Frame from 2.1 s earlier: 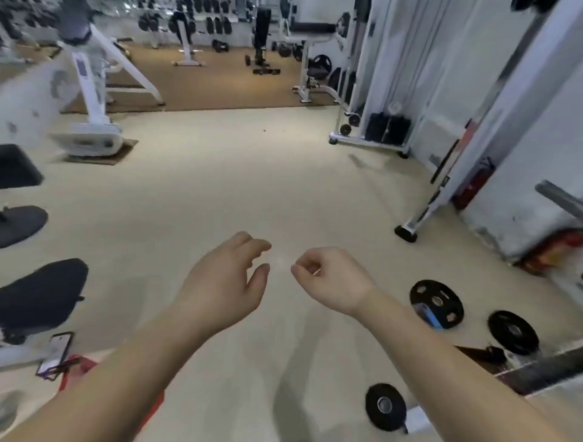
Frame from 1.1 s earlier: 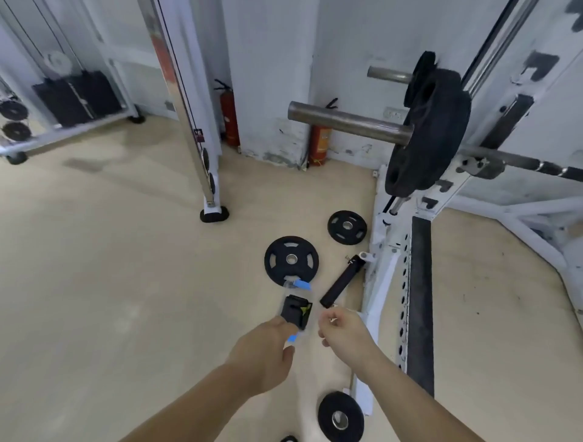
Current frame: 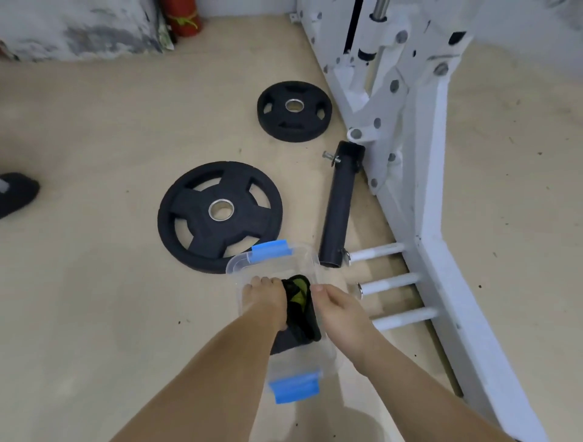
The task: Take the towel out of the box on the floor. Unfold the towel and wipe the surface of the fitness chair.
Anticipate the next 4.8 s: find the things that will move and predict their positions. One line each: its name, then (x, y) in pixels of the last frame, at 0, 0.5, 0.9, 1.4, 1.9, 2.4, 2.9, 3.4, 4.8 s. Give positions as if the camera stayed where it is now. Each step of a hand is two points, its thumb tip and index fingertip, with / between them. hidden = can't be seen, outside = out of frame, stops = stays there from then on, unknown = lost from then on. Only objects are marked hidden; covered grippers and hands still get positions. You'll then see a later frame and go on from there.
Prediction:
gray and green towel: (297, 314) (365, 304) hidden hidden hidden hidden hidden hidden hidden
left hand: (280, 323)/(271, 288) (375, 354)/(345, 333) unknown
right hand: (317, 285)/(306, 305) (484, 349)/(454, 355) unknown

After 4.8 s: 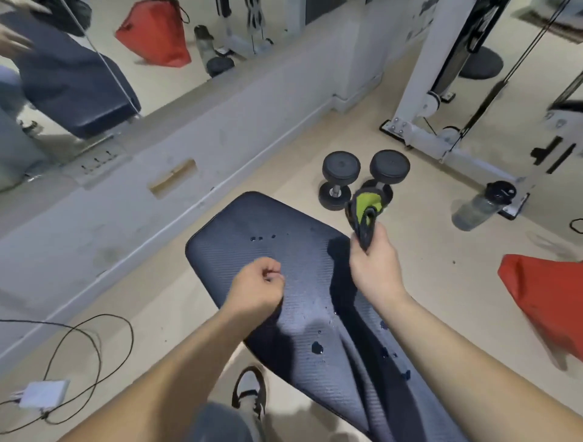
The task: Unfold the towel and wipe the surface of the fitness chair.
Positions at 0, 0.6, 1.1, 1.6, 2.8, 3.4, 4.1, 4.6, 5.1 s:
gray and green towel: (366, 217) (317, 269) (300, 225) (258, 245) (221, 299) (232, 298) (256, 312) (291, 295) (294, 285)
left hand: (277, 280)/(282, 279) (232, 283)/(234, 266) (228, 275)/(215, 251) (221, 279)/(217, 256) (183, 275)/(188, 254) (198, 270)/(202, 256) (234, 270)/(239, 257) (273, 290)/(288, 280) (308, 305)/(309, 276)
right hand: (355, 236)/(356, 232) (303, 283)/(312, 275) (291, 235)/(302, 216) (255, 260)/(256, 234) (222, 321)/(214, 292) (231, 320)/(224, 289) (259, 338)/(252, 302) (275, 318)/(277, 283) (404, 322)/(405, 341)

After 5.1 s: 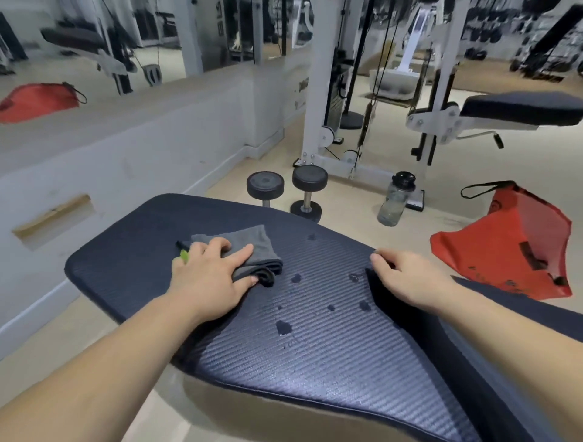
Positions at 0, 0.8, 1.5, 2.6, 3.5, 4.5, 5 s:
gray and green towel: (235, 256) (322, 234) (272, 249) (272, 287) (346, 251) (442, 338) (367, 310)
left hand: (259, 273)/(252, 244) (345, 247)/(338, 232) (294, 254)/(286, 245) (288, 287)/(273, 278) (362, 264)/(355, 249) (428, 350)/(453, 320) (347, 322)/(370, 294)
right hand: (374, 252)/(384, 274) (388, 267)/(367, 251) (376, 260)/(368, 251) (408, 269)/(393, 268) (422, 277)/(391, 258) (442, 261)/(425, 260) (414, 261)/(395, 259)

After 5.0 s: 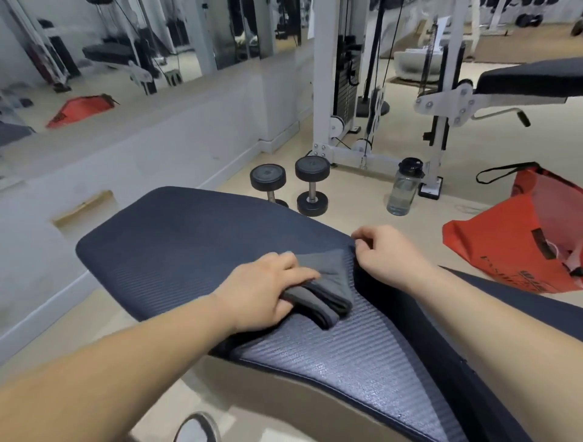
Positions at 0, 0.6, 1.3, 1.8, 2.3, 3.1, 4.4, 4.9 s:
gray and green towel: (312, 287) (230, 290) (345, 262) (429, 262) (417, 308) (348, 301) (432, 364) (505, 372)
left hand: (290, 298)/(317, 273) (238, 310)/(241, 287) (357, 269)/(351, 259) (448, 273)/(441, 263) (440, 334)/(429, 304) (371, 325)/(361, 290) (368, 301)/(393, 298) (435, 332)/(467, 328)
right hand: (360, 242)/(350, 241) (328, 270)/(328, 250) (490, 283)/(472, 280) (531, 292)/(509, 281) (510, 297)/(485, 289) (435, 301)/(419, 290) (413, 402)/(412, 374) (495, 441)/outside

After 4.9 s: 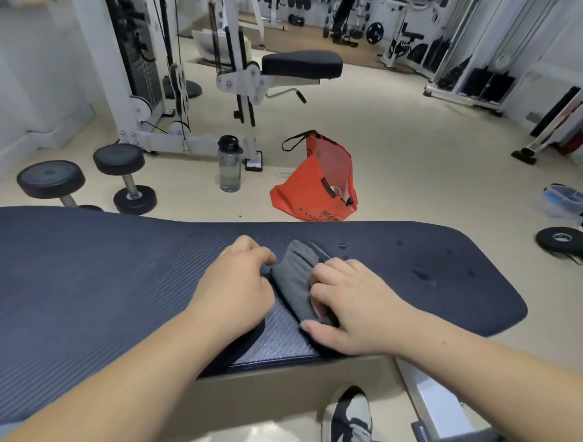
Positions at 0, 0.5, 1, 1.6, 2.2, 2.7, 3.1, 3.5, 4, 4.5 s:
gray and green towel: (302, 281) (318, 262) (309, 262) (333, 264) (417, 278) (393, 247) (395, 247) (444, 241) (494, 268) (477, 253)
left hand: (254, 274)/(276, 261) (274, 272)/(285, 261) (273, 270)/(276, 266) (270, 270)/(279, 264) (366, 263)/(356, 263) (363, 263)/(355, 263) (363, 263)/(356, 262) (365, 257)/(352, 264) (405, 270)/(386, 272) (404, 269)/(389, 267)
right hand: (304, 331)/(327, 317) (312, 293)/(313, 278) (299, 284)/(298, 274) (339, 290)/(333, 282) (414, 298)/(402, 292) (380, 255)/(374, 250) (378, 254)/(374, 247) (419, 246)/(416, 241) (446, 273)/(450, 268) (436, 255)/(438, 253)

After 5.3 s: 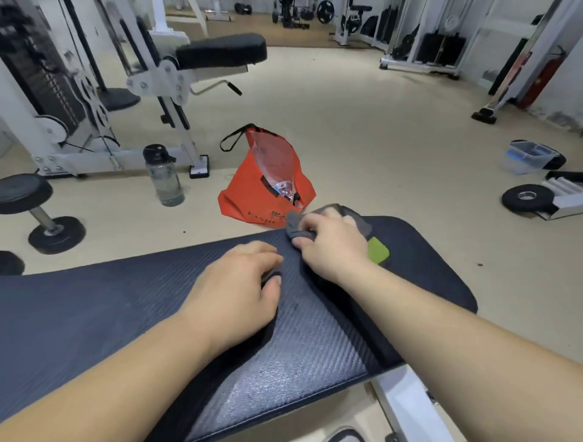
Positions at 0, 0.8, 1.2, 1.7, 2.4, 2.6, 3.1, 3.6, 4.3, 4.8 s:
gray and green towel: (337, 231) (317, 236) (436, 326) (378, 296) (444, 293) (395, 243) (399, 260) (372, 279) (275, 245) (185, 284)
left hand: (278, 278)/(283, 262) (334, 253)/(318, 242) (422, 346)/(416, 339) (374, 274)/(363, 229) (451, 305)/(458, 290) (403, 248)/(399, 239) (405, 269)/(402, 259) (380, 297)/(382, 286) (270, 254)/(276, 244) (185, 297)/(195, 283)
right hand: (294, 236)/(299, 232) (424, 242)/(418, 246) (441, 235)/(435, 248) (422, 246)/(420, 249) (459, 248)/(453, 261) (458, 252)/(453, 271) (451, 240)/(449, 265) (418, 238)/(419, 246) (333, 232)/(333, 234) (258, 250)/(261, 249)

